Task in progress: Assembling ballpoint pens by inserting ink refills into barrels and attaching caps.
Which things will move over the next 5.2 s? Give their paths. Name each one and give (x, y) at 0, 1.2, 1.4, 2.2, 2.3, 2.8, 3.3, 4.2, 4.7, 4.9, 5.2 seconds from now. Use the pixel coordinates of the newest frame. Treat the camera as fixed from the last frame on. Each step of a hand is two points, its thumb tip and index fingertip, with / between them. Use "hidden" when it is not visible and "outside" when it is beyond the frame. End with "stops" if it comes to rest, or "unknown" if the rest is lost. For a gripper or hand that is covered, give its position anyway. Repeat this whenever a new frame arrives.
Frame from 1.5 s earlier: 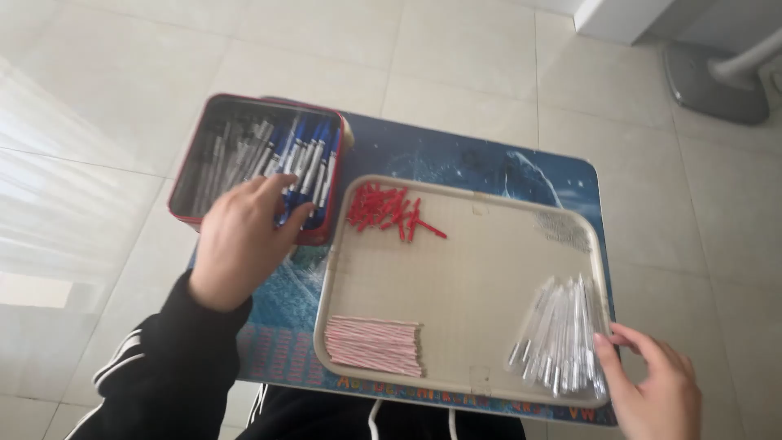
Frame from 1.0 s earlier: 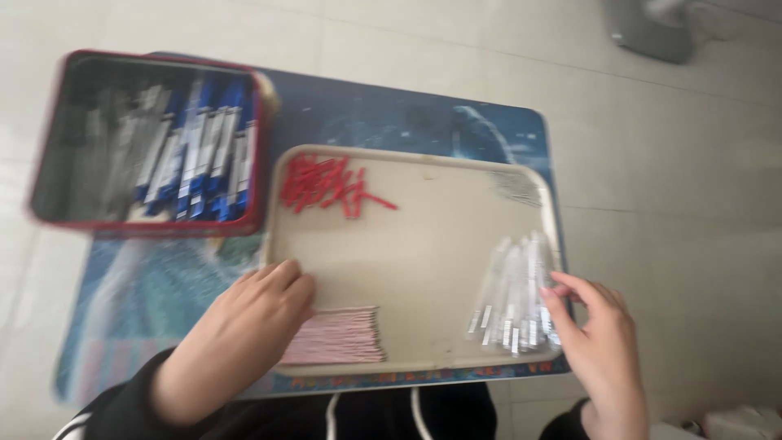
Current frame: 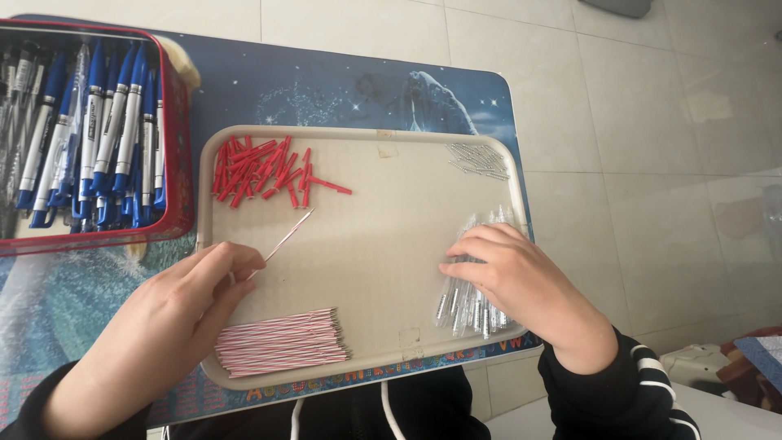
red-striped ink refill: (276, 248) (287, 327) (273, 342) hidden hidden hidden hidden hidden hidden hidden hidden
clear pen barrel: hidden (404, 345) (378, 352) (409, 351) (413, 346) (406, 318) (378, 372) (374, 404) (345, 408) (364, 395) (353, 395)
red pen cap: (331, 186) (331, 186) (331, 186) (331, 186) (332, 188) (370, 209) (358, 282) (379, 312) (356, 296) (375, 298) (358, 299)
left hand: (249, 284)/(249, 276) (198, 332)/(221, 327) (193, 351)/(217, 337) (284, 231)/(293, 194) (314, 197)/(309, 189) (353, 221)/(346, 219) (321, 298)/(328, 297) (366, 333)/(356, 327) (378, 351)/(335, 278) (404, 378)/(369, 300) (375, 348)/(323, 262)
right hand: (476, 276)/(443, 270) (400, 321)/(379, 291) (401, 318)/(377, 284) (412, 327)/(401, 298) (416, 321)/(403, 303) (408, 312)/(395, 290) (390, 337)/(372, 319) (382, 344)/(368, 311) (377, 349)/(368, 327) (384, 346)/(381, 320) (377, 343)/(371, 327)

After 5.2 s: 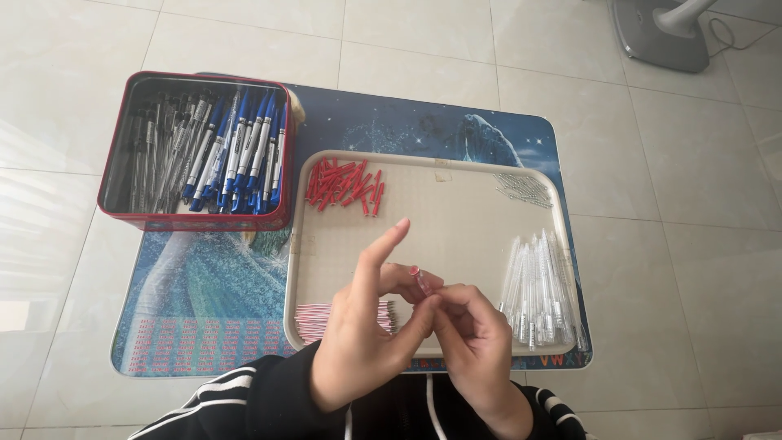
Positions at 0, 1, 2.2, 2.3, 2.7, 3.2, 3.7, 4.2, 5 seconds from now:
clear pen barrel: (429, 291) (437, 288) (449, 306) (441, 285) (450, 165) (438, 166) stops
red pen cap: (418, 276) (429, 277) (411, 288) (411, 268) (409, 219) (407, 161) stops
left hand: (434, 301)/(404, 226) (444, 307)/(432, 251) (422, 297)/(426, 293) (431, 279)/(424, 278) (397, 163)/(425, 166) (492, 239)/(498, 228) (712, 400)/(711, 282) (589, 422)/(607, 361) (457, 324)/(423, 331)
right hand: (432, 311)/(427, 298) (435, 304)/(433, 297) (435, 297)/(437, 290) (447, 293)/(452, 279) (523, 289)/(531, 282) (608, 256)/(601, 258) outside (356, 103)/(364, 131) (501, 272)/(476, 280)

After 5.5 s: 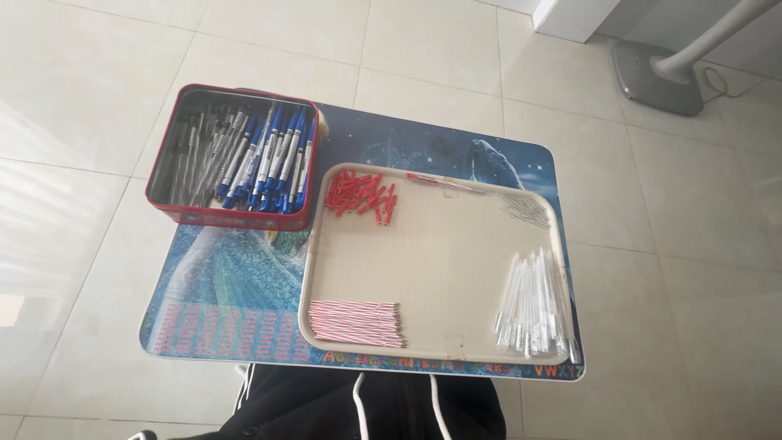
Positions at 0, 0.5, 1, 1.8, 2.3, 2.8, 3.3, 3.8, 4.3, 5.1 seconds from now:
red-striped ink refill: hidden hidden hidden (360, 296) (355, 296) (357, 294) (363, 273) (450, 349) (446, 345) (428, 321)
small metal spring: hidden hidden hidden hidden (539, 218) (538, 221) (524, 260) (499, 333) (483, 336) (454, 308)
left hand: (381, 326)/(384, 332) (364, 306)/(368, 301) (358, 313)/(347, 307) (349, 302)/(339, 302) (352, 297)/(342, 298) (351, 292)/(341, 296) (353, 279)/(355, 276) (430, 364)/(457, 342) (431, 362)/(459, 338) (418, 328)/(437, 307)

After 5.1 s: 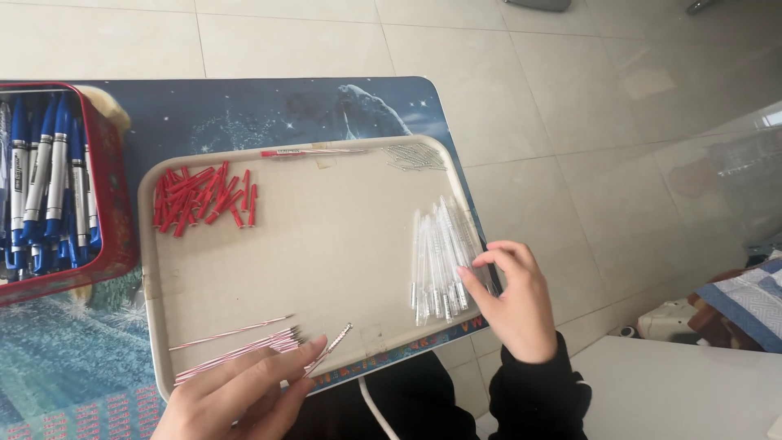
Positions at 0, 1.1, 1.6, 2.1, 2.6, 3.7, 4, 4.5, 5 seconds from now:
red-striped ink refill: (313, 364) (313, 373) (314, 390) (312, 376) (369, 351) hidden hidden hidden hidden
small metal spring: (343, 332) (344, 344) (349, 358) (354, 345) hidden hidden hidden hidden hidden
clear pen barrel: hidden (438, 248) (414, 284) (410, 300) (393, 326) (402, 322) (395, 339) (387, 354) (386, 375)
red pen cap: hidden hidden hidden hidden hidden (297, 367) (286, 380) (289, 397) (335, 394)
left hand: (304, 374)/(318, 346) (306, 390)/(322, 356) (307, 404)/(331, 376) (295, 400)/(321, 369) outside/(277, 352) (251, 403)/(257, 401) (238, 408)/(227, 422) (249, 428)/(245, 432) (278, 423)/(288, 413)
right hand: (463, 272)/(475, 274) (459, 282)/(447, 270) (406, 302)/(398, 291) (389, 322)/(386, 316) (400, 324)/(384, 311) (384, 336)/(378, 325) (376, 354)/(372, 340) (368, 372)/(364, 356) (352, 395)/(345, 377)

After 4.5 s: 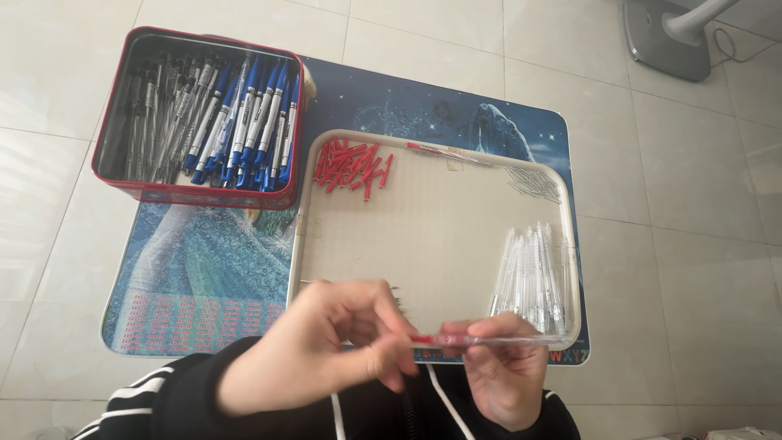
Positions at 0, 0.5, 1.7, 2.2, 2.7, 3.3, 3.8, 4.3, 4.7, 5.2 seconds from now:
clear pen barrel: (499, 340) (520, 349) (520, 358) (491, 306) (459, 161) (452, 159) stops
red pen cap: (423, 340) (454, 354) (449, 362) (433, 312) (427, 230) (422, 154) stops
red-striped ink refill: (378, 278) (378, 278) (378, 278) (378, 278) (378, 278) (378, 278) (376, 262) (374, 238) (383, 238) (506, 365)
small metal spring: hidden hidden hidden hidden hidden hidden hidden hidden (563, 195) (521, 319)
left hand: (404, 346)/(398, 349) (425, 353)/(426, 350) (425, 367)/(458, 339) (426, 311)/(434, 306) (401, 157)/(411, 169) (373, 244)/(373, 245) (350, 277)/(340, 276) (336, 257)/(333, 260) (339, 262)/(338, 263) (451, 384)/(494, 352)
right hand: (476, 350)/(475, 335) (473, 359)/(470, 342) (480, 370)/(478, 351) (444, 332)/(453, 275) (516, 326)/(526, 270) (510, 325)/(509, 285) (624, 255)/(618, 250) (555, 198)/(553, 198) (573, 203)/(561, 202) (524, 321)/(518, 312)

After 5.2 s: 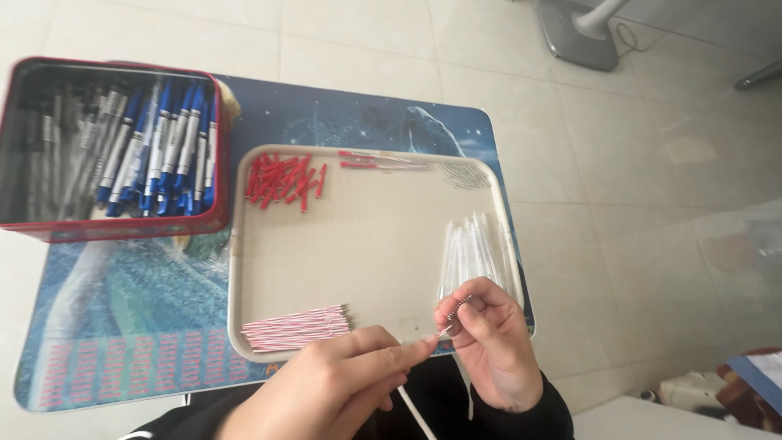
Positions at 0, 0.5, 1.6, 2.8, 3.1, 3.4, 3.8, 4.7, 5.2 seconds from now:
red-striped ink refill: (415, 353) (421, 332) (385, 339) (404, 350) (404, 351) (411, 320) hidden hidden hidden
small metal spring: (459, 308) (451, 303) (416, 310) (444, 321) hidden hidden hidden hidden hidden
clear pen barrel: hidden hidden (505, 253) (492, 294) (473, 313) (433, 312) (463, 291) (455, 295) (458, 297)
red pen cap: hidden hidden hidden hidden hidden hidden (325, 181) (332, 184) (393, 306)
left hand: (396, 382)/(431, 344) (399, 363)/(430, 328) (377, 358)/(411, 321) (384, 379)/(416, 348) (381, 375)/(408, 350) (384, 344)/(399, 308) (345, 305)/(333, 300) (317, 194)/(313, 207) (359, 316)/(363, 317)
right hand: (462, 310)/(456, 303) (452, 308)/(445, 300) (500, 264)/(508, 268) (497, 288)/(491, 293) (474, 309)/(466, 315) (428, 313)/(420, 312) (471, 294)/(464, 282) (446, 301)/(440, 290) (450, 304)/(441, 292)

